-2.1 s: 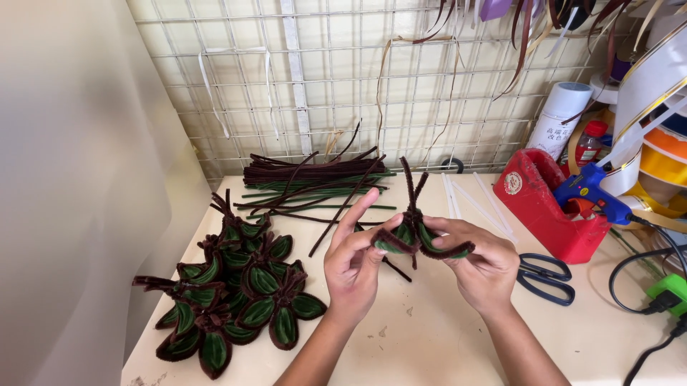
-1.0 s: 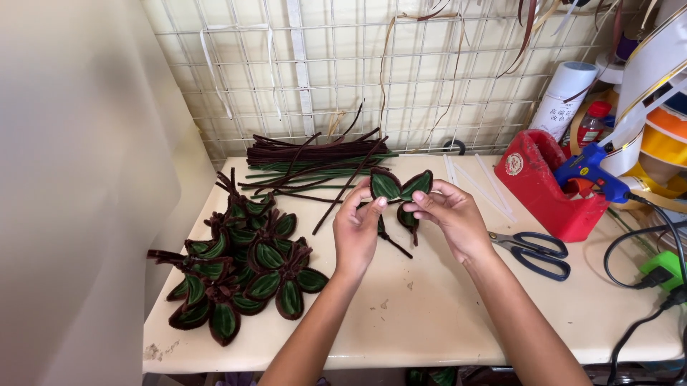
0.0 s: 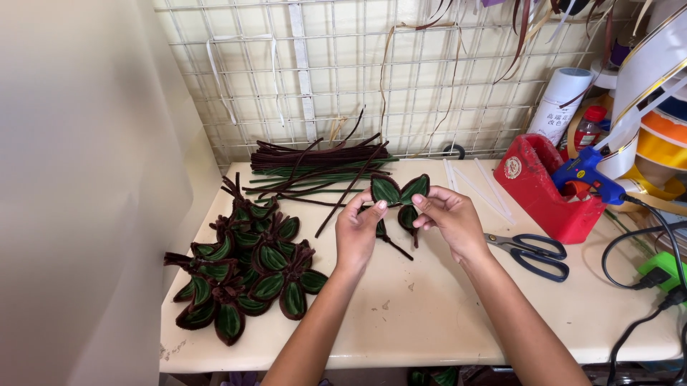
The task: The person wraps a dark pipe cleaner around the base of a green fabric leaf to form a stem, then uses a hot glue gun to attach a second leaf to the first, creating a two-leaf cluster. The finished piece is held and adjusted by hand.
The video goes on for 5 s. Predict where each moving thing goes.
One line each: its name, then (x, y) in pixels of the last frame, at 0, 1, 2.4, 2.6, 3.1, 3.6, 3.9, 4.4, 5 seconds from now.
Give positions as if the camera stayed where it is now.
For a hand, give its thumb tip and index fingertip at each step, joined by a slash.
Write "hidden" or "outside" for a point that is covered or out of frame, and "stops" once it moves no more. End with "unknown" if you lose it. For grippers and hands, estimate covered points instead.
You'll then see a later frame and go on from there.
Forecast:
green and maroon two-leaf cluster: (399, 191) (399, 184) (413, 208) (415, 207) (415, 207) (414, 209) (412, 209) (412, 207) (408, 193)
left hand: (383, 203)/(383, 196) (380, 195)/(379, 189) (386, 216)/(397, 213) (382, 217)/(394, 213) (379, 212)/(391, 210) (382, 213)/(393, 208) (380, 215)/(392, 207) (380, 215)/(393, 208) (384, 204)/(388, 198)
right hand: (415, 198)/(414, 198) (420, 192)/(412, 188) (438, 217)/(433, 210) (443, 216)/(437, 211) (441, 214)/(434, 212) (437, 216)/(431, 214) (436, 217)/(431, 214) (435, 219)/(429, 213) (430, 201)/(420, 195)

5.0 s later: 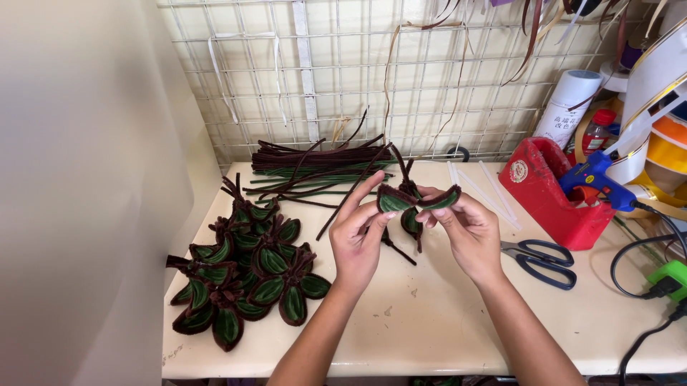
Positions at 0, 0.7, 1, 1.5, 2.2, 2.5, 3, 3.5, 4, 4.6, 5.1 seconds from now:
green and maroon two-leaf cluster: (414, 197) (411, 195) (409, 191) (410, 195) (415, 205) (416, 210) (418, 216) stops
left hand: (390, 208)/(394, 202) (389, 204)/(390, 195) (387, 203)/(385, 194) (388, 205)/(386, 196) (392, 215)/(400, 211) (397, 220)/(403, 213) (397, 224)/(398, 216) (396, 223)/(404, 216) stops
right hand: (436, 205)/(427, 199) (431, 205)/(424, 198) (427, 204)/(422, 196) (430, 201)/(422, 196) (430, 218)/(425, 206) (436, 224)/(430, 213) (441, 235)/(434, 221) (442, 232)/(434, 218) stops

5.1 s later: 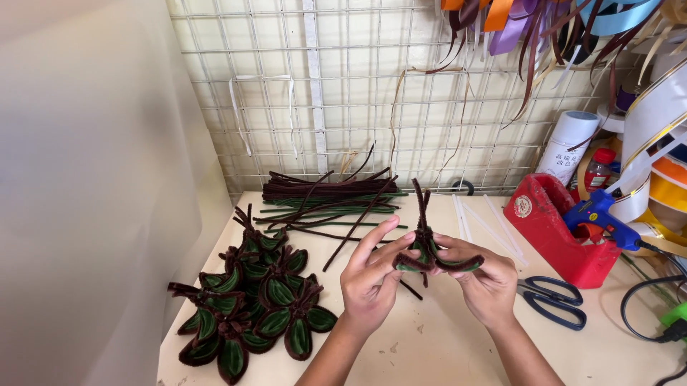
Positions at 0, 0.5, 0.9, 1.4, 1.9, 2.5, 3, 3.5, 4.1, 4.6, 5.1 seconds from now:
green and maroon two-leaf cluster: (427, 252) (433, 256) (430, 255) (430, 254) (427, 253) (427, 252) (428, 253) (428, 256) (433, 265) (431, 258) (427, 250)
right hand: (452, 270)/(444, 255) (459, 274)/(450, 261) (456, 276)/(447, 275) (456, 276)/(446, 272) (455, 274)/(447, 277) (455, 275)/(445, 277) (457, 276)/(443, 265) (453, 276)/(444, 270) (450, 278)/(446, 268) (455, 274)/(445, 259) (446, 265)/(442, 252)

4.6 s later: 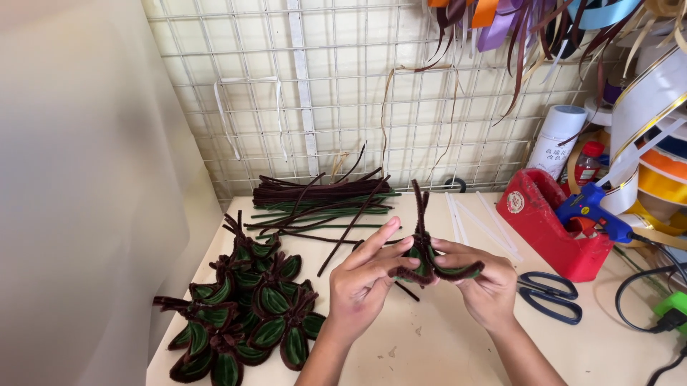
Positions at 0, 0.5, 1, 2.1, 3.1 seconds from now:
left hand: (394, 264)/(412, 261) (395, 259)/(407, 247) (392, 256)/(404, 239) (398, 261)/(410, 252) (392, 261)/(416, 261)
right hand: (451, 275)/(440, 260) (442, 266)/(437, 253) (442, 263)/(434, 252) (438, 263)/(436, 256) (447, 272)/(439, 263)

